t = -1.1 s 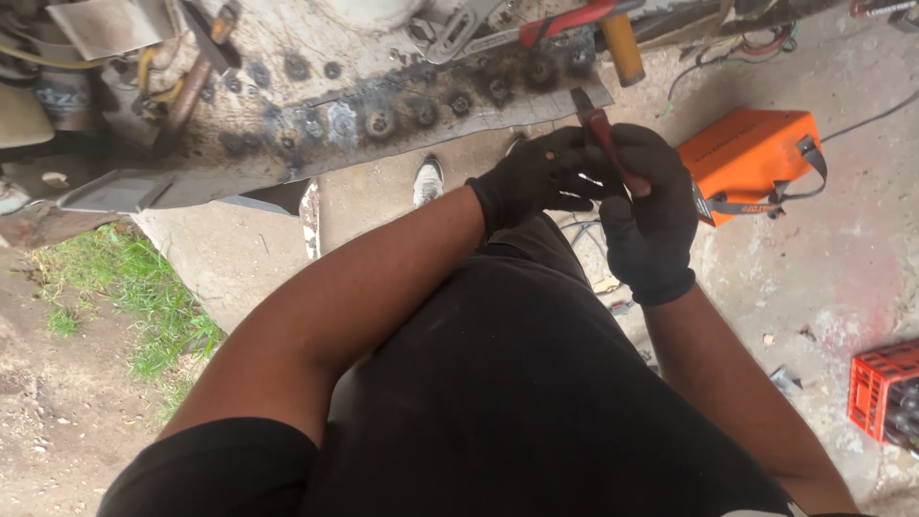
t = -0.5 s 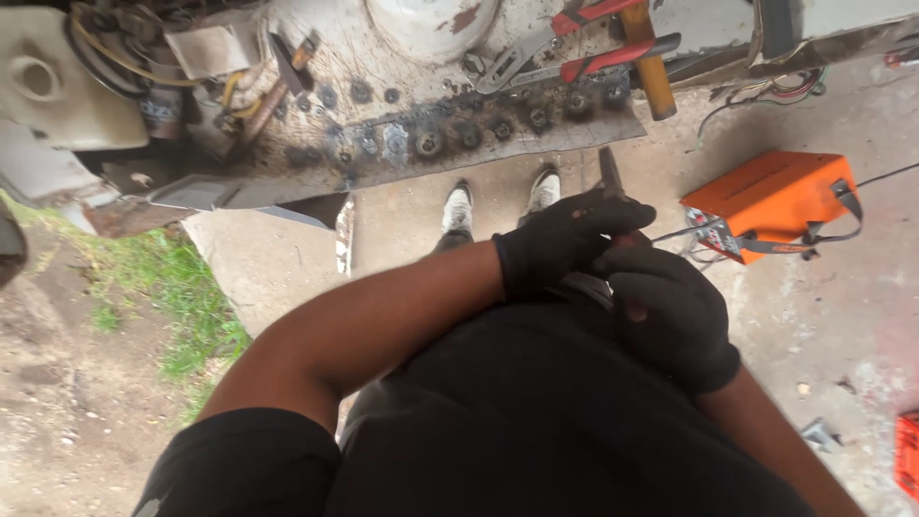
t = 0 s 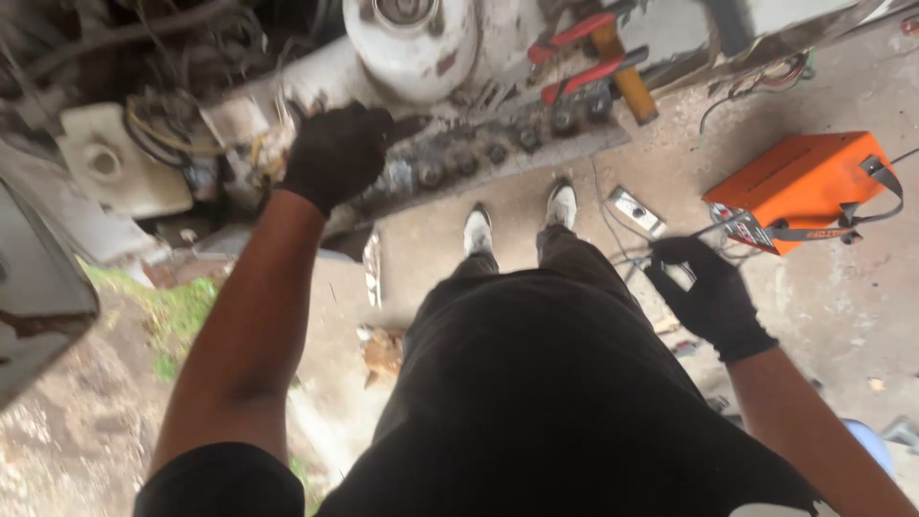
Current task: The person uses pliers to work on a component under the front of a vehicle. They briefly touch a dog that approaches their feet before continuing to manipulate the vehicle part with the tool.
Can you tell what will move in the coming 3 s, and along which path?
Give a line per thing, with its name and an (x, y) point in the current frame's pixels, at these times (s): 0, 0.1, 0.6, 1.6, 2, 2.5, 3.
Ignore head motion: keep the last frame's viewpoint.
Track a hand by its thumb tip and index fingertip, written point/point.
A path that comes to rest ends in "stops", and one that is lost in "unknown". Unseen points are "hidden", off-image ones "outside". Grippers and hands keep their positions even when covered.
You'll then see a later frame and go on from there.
red-handled pliers: (385, 134) (388, 124) (346, 131) (346, 131) hidden hidden hidden
hammer with yellow handle: (620, 65) (620, 65) (620, 65) (637, 53) outside (632, 19) (721, 97)
left hand: (396, 127)/(395, 130) (398, 129)/(402, 116) (595, 167)/(596, 127) (611, 78)/(634, 70) (614, 46)/(619, 23) (609, 48)/(636, 3) (654, 213)/(679, 183)
right hand: (651, 270)/(656, 250) (651, 294)/(654, 274) (670, 368)/(672, 356) (762, 297)/(748, 300) (699, 347)/(689, 348) (570, 461)/(563, 460) (554, 508)/(550, 505)

